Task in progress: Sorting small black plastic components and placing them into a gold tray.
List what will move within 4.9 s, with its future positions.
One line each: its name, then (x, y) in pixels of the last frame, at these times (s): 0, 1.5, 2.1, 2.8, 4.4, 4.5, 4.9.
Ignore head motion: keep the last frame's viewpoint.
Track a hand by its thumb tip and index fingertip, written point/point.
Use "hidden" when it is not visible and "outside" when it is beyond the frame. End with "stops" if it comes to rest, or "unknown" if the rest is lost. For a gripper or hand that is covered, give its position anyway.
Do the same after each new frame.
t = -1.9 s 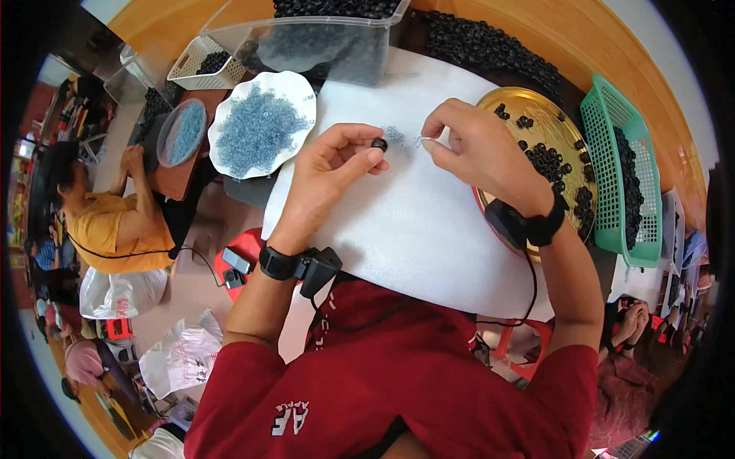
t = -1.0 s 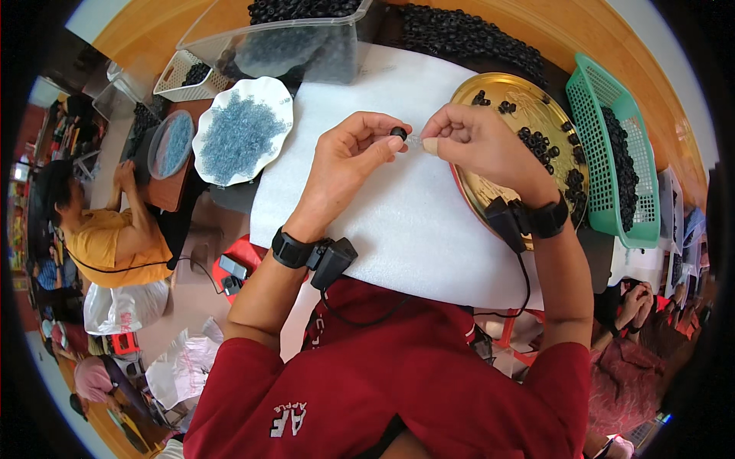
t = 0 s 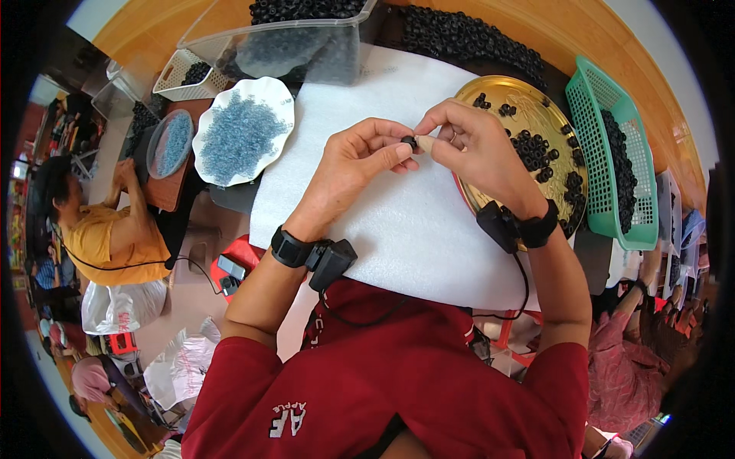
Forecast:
round black plastic cap: (409, 142) (460, 101) (477, 134) (477, 132) (468, 117) stops
small black plastic plug: (512, 111) (512, 111) (514, 109) (519, 102) (492, 116) stops
left hand: (408, 148)/(411, 137) (447, 99)/(467, 92) (469, 131)/(481, 126) (474, 131)/(481, 128) (466, 116)/(474, 112) stops
right hand: (430, 149)/(428, 141) (548, 124)/(544, 118) (524, 115)/(518, 109) (523, 109)/(508, 101) (497, 131)/(487, 110) stops

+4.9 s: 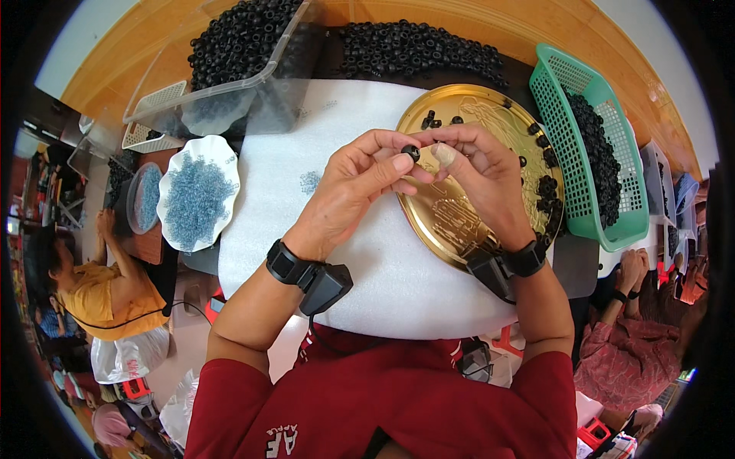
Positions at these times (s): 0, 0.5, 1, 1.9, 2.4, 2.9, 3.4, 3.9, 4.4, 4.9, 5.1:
round black plastic cap: (410, 154) (417, 155) (422, 164) (425, 167) (424, 163) (426, 167) (428, 170) (434, 175) (438, 187) stops
small black plastic plug: (435, 143) (449, 145) (435, 165) (436, 166) (436, 166) (437, 171) (439, 176) (444, 180) (451, 191) (449, 196) (445, 190)
left hand: (405, 154)/(419, 143) (414, 160)/(422, 150) (421, 170)/(426, 159) (426, 182)/(429, 154) (425, 176)/(429, 151) (427, 183)/(433, 157) (427, 186)/(437, 158) (434, 189)/(439, 169) (436, 209)/(447, 176) (434, 211)/(447, 180) (430, 202)/(445, 175)
right hand: (444, 152)/(430, 135) (458, 155)/(450, 133) (453, 175)/(442, 157) (447, 172)/(440, 159) (450, 171)/(443, 158) (448, 176)/(443, 161) (452, 184)/(448, 170) (456, 187)/(450, 175) (455, 195)/(438, 146) (459, 204)/(432, 119) (453, 191)/(431, 115)

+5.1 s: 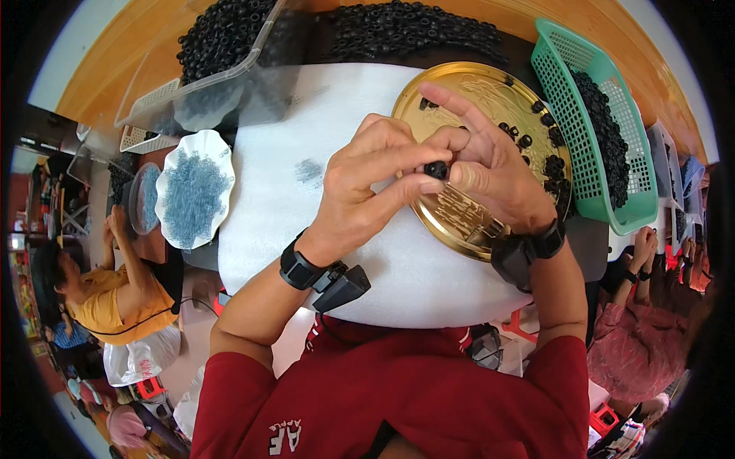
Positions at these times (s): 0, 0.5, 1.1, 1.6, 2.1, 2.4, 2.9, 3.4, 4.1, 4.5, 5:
round black plastic cap: (435, 170) (424, 142) (422, 143) (423, 142) (425, 146) (432, 157) (433, 163) (433, 183) hidden hidden hidden
small black plastic plug: (446, 173) (434, 144) (433, 144) (438, 143) (435, 146) (444, 159) (446, 163) hidden hidden hidden hidden
round black plastic cap: (456, 102) (456, 102) (456, 102) (456, 102) (456, 102) (456, 102) (456, 102) (456, 102) (456, 102) (457, 101) (437, 133)
left hand: (430, 186)/(444, 157) (420, 158)/(426, 130) (423, 159)/(426, 132) (421, 161)/(426, 129) (427, 162)/(429, 137) (430, 170)/(437, 146) (428, 175)/(436, 149) (432, 189)/(448, 167) (404, 135)/(394, 89) (390, 121)/(388, 93) (409, 142)/(414, 105)
right hand: (453, 174)/(426, 94) (446, 154)/(443, 130) (447, 151)/(442, 136) (458, 144)/(442, 133) (448, 156)/(445, 140) (456, 166)/(451, 151) (452, 161)/(431, 158) (444, 180)/(413, 170) (617, 90)/(600, 71) (472, 100)/(461, 85) (446, 141)/(431, 127)

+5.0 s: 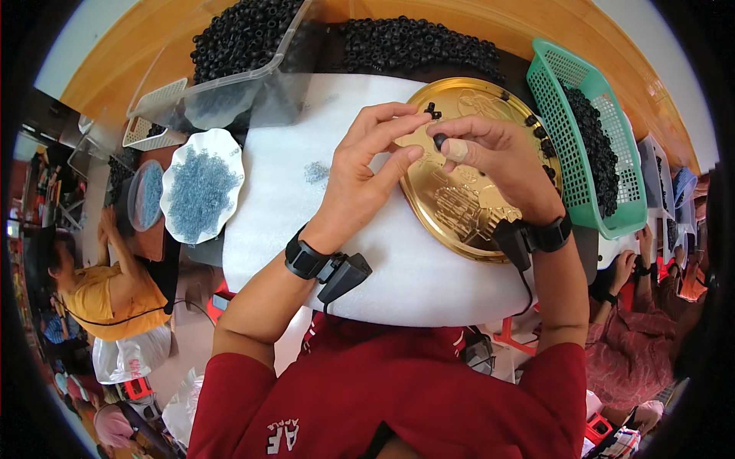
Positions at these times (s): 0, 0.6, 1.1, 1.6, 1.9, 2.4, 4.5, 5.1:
round black plastic cap: (441, 141) (432, 163) (251, 158) (288, 186) (314, 175) (294, 169) (386, 95) (432, 148)
left hand: (416, 148)/(422, 115) (430, 176)/(436, 150) (253, 171)/(252, 148) (290, 197)/(291, 176) (317, 185)/(319, 165) (294, 178)/(297, 160) (382, 104)/(394, 93) (428, 158)/(432, 141)
right hand: (449, 149)/(435, 136) (443, 140)/(429, 170) (377, 163)/(378, 157) (376, 179)/(374, 174) (391, 168)/(381, 163) (393, 178)/(390, 174) (502, 158)/(497, 148) (493, 138)/(489, 133)

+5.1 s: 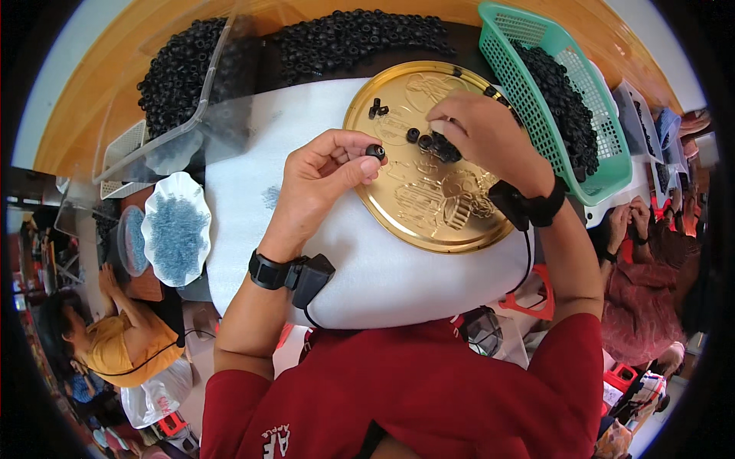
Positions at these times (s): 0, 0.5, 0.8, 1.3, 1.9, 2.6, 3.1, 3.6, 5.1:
round black plastic cap: (374, 153) (374, 151) (373, 149) (362, 138) (369, 146) (373, 147) (375, 150) (374, 145) (379, 155)
small black plastic plug: (384, 110) (383, 109) (382, 108) (381, 106) (388, 113) (383, 143) (383, 150) (383, 146) (391, 157)
left hand: (373, 163)/(375, 143) (374, 162)/(375, 142) (373, 161)/(375, 141) (362, 151)/(365, 127) (367, 160)/(370, 134) (374, 157)/(377, 140) (372, 157)/(382, 145) (369, 154)/(374, 130) (381, 169)/(391, 136)
right hand: (445, 122)/(439, 117) (400, 114)/(388, 107) (401, 115)/(388, 108) (395, 110)/(385, 102) (406, 115)/(389, 105) (400, 147)/(386, 133) (394, 152)/(385, 140) (390, 147)/(378, 139) (395, 155)/(371, 160)

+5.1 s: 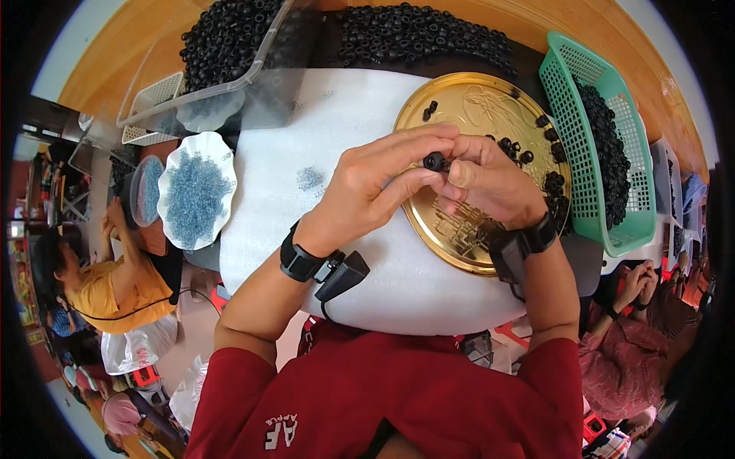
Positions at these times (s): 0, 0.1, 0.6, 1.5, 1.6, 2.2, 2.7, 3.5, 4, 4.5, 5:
round black plastic cap: (434, 162) (434, 163) (452, 127) hidden hidden hidden hidden hidden hidden hidden hidden
round black plastic cap: hidden hidden hidden (459, 147) (447, 143) (430, 157) (340, 152) (263, 205) (298, 193) (375, 173) (414, 130)
left hand: (432, 176)/(450, 145) (430, 173)/(448, 142) (422, 153)/(432, 110) (410, 141)/(416, 105) (414, 146)/(422, 113) (421, 176)/(430, 142) (339, 171)/(336, 144) (264, 217)/(263, 198) (299, 209)/(301, 183) (374, 186)/(377, 161) (408, 139)/(415, 121)
right hand: (451, 166)/(423, 164) (448, 166)/(419, 162) (463, 137)/(440, 144) (466, 148)/(460, 135) (462, 149)/(450, 135) (459, 149)/(425, 113) (345, 146)/(338, 117) (342, 189)/(352, 183) (345, 180)/(335, 173) (405, 175)/(390, 162) (479, 130)/(472, 97)

